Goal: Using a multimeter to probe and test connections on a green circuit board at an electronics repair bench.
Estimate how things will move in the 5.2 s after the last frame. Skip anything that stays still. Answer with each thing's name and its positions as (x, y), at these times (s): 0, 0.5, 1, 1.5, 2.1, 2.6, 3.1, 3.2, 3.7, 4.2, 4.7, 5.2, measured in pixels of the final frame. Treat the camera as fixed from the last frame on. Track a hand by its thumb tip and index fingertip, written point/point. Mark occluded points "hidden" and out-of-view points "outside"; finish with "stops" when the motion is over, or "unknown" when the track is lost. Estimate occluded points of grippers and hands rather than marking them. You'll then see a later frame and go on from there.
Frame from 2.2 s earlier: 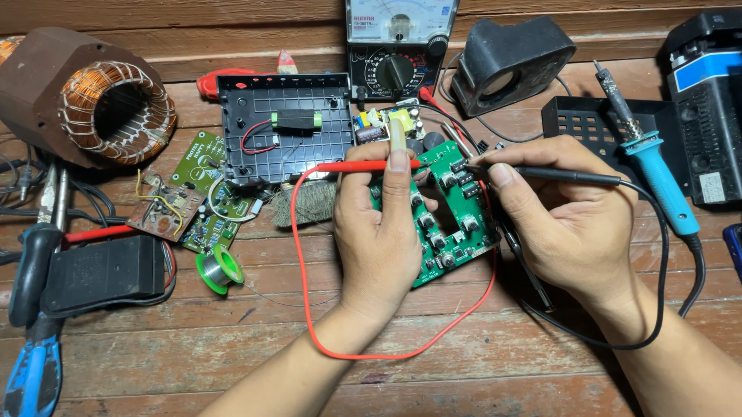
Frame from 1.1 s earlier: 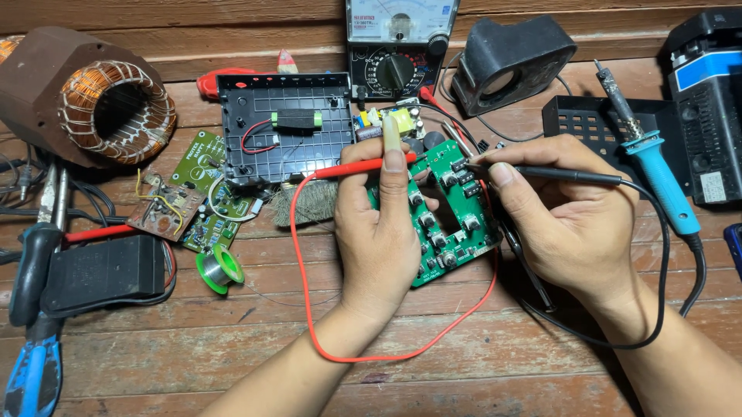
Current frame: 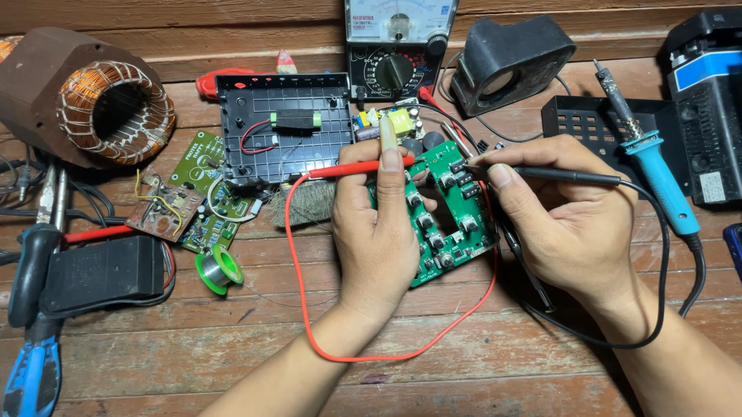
red multimeter probe: (364, 167) (363, 166) (375, 165) (378, 166) (377, 168) (376, 168) (377, 168) (377, 168) (377, 165) (375, 167) (381, 172) (372, 171)
left hand: (387, 155)/(400, 156) (386, 153)/(399, 154) (402, 154)/(409, 143) (406, 157)/(411, 152) (403, 158)/(410, 154) (405, 157)/(412, 154) (405, 155)/(412, 153) (406, 155)/(413, 153) (405, 155)/(414, 155) (399, 155)/(413, 157) (406, 160)/(421, 161) (395, 158)/(412, 160)

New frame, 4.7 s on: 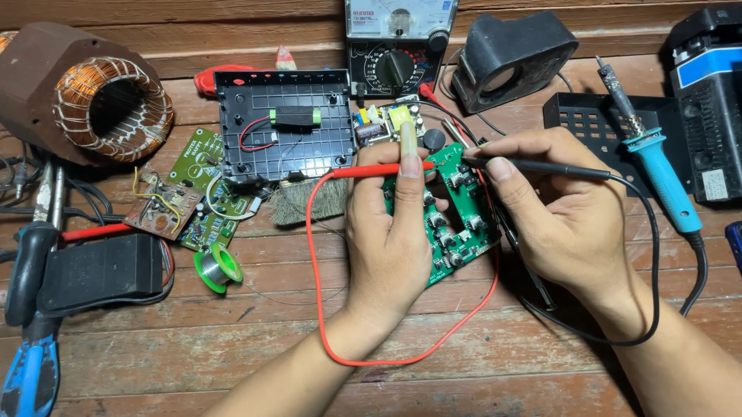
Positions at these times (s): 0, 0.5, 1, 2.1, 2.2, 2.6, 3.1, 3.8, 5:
red multimeter probe: (383, 170) (373, 169) stops
black multimeter probe: (543, 167) (549, 169) (546, 169) (558, 183) (562, 184) (561, 186) (537, 193) stops
left hand: (408, 159)/(422, 160) (396, 156)/(414, 159) (391, 157)/(405, 161) (391, 154)/(408, 160) (390, 155)/(406, 161) (388, 153)/(406, 160) (397, 158)/(409, 162) stops
right hand: (495, 160)/(484, 152) (502, 159)/(488, 152) (498, 160)/(488, 153) (505, 168)/(495, 161) (507, 168)/(495, 164) (502, 173)/(507, 157) (477, 180)/(483, 170) (475, 180)/(479, 170) (476, 179)/(476, 169)

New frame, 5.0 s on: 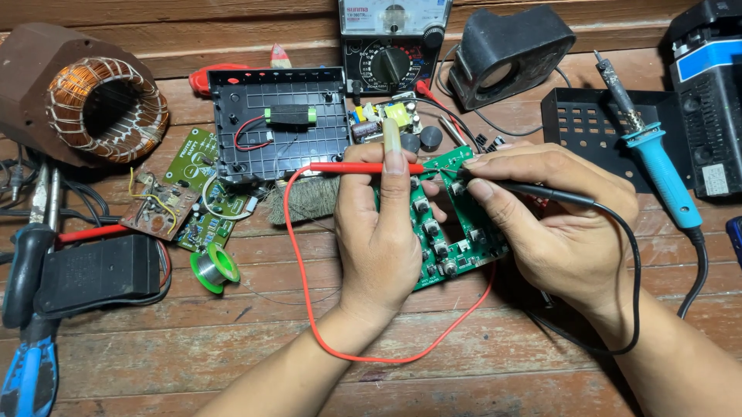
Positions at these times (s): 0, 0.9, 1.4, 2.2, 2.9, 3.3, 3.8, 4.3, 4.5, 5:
red multimeter probe: (368, 168) (357, 167) stops
black multimeter probe: (533, 190) (558, 177) (557, 180) (543, 182) stops
left hand: (394, 155)/(409, 163) (383, 155)/(393, 162) (376, 153)/(389, 161) stops
right hand: (475, 178)/(475, 168) (504, 166)/(504, 159) (506, 168)/(499, 167) (494, 171)/(486, 162) (492, 172)/(484, 163) stops

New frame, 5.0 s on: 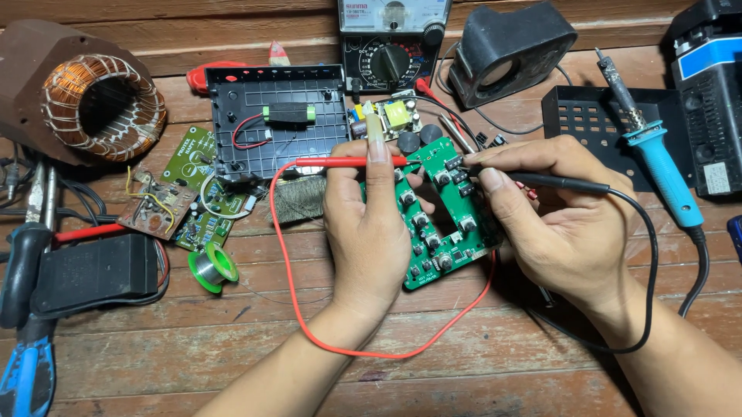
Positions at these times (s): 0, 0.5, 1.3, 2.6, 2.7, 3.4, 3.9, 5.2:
green circuit board with knobs: (441, 212) (441, 212) (434, 191) (435, 196) (437, 198) (460, 155) (467, 144) (447, 141)
red multimeter probe: (354, 161) (353, 162) (372, 188) (357, 183) (356, 187) (323, 238) (304, 160) (334, 158)
black multimeter probe: (541, 180) (538, 181) (597, 168) (548, 177) (549, 178) (580, 182) (564, 212) (509, 201)
left hand: (378, 149)/(390, 157) (379, 149)/(391, 157) (409, 170)/(410, 169) (393, 167)/(403, 165) (394, 171)/(405, 165) (359, 225)/(374, 184) (327, 147)/(343, 134) (358, 148)/(384, 137)
right hand: (490, 169)/(485, 160) (483, 172)/(478, 164) (539, 147)/(532, 148) (469, 177)/(479, 138) (469, 179)/(477, 149) (521, 152)/(527, 158) (519, 168)/(515, 193) (474, 181)/(473, 187)

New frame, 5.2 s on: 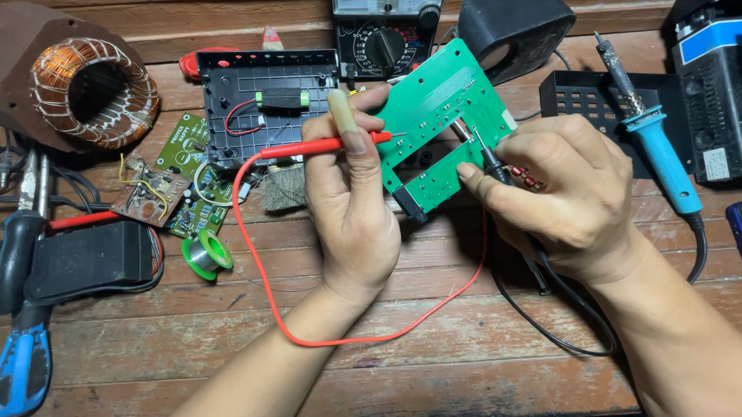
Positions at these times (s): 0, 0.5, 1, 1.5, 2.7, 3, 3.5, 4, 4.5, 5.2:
green circuit board with knobs: (443, 127) (442, 129) (439, 134) (437, 136) (437, 138) (436, 138) (437, 138) (441, 131) (447, 118) (432, 146)
red multimeter probe: (327, 145) (328, 144) (329, 142) (327, 140) (327, 139) (327, 140) (328, 140) (309, 142) (302, 148) (335, 140)
black multimeter probe: (507, 189) (505, 189) (502, 191) (500, 189) (497, 189) (496, 189) (496, 190) (534, 166) (562, 137) (542, 148)
left hand: (351, 133)/(378, 124) (354, 129)/(379, 126) (355, 129)/(379, 128) (353, 127)/(378, 126) (353, 127)/(378, 128) (351, 127)/(377, 123) (353, 129)/(381, 129) (329, 130)/(354, 126) (334, 129)/(335, 112) (372, 121)/(369, 113)
right hand: (471, 169)/(470, 176) (473, 170)/(465, 177) (466, 171)/(466, 181) (472, 175)/(459, 172) (474, 179)/(457, 176) (468, 176)/(458, 175) (470, 177)/(457, 176) (498, 149)/(487, 144) (496, 134)/(512, 118) (484, 153)/(489, 133)

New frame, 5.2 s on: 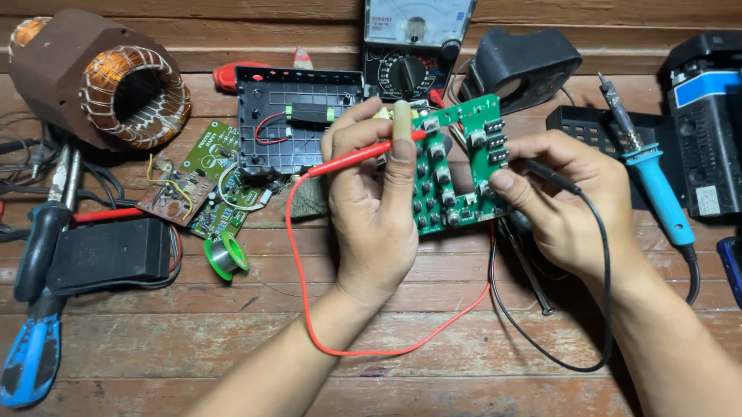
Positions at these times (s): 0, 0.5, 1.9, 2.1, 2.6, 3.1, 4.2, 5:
green circuit board with knobs: (450, 166) (440, 184) (447, 193) (449, 198) (454, 210) (454, 212) (447, 195) (447, 198)
red multimeter probe: (365, 154) (379, 152) (374, 147) (382, 149) (392, 155) (393, 156) (381, 155) (381, 156)
black multimeter probe: (548, 174) (524, 189) (554, 162) (553, 170) (546, 179) (542, 183) (566, 164) (559, 171)
left hand: (402, 139)/(398, 131) (415, 145)/(414, 145) (406, 140)/(405, 145) (416, 142)/(413, 147) (426, 147)/(424, 155) (428, 150)/(424, 156) (414, 148)/(410, 150) (417, 148)/(413, 151)
right hand: (494, 175)/(500, 157) (481, 192)/(488, 177) (521, 152)/(505, 131) (515, 154)/(503, 132) (501, 168)/(494, 158) (492, 173)/(488, 165) (531, 149)/(527, 142) (511, 160)/(509, 153)

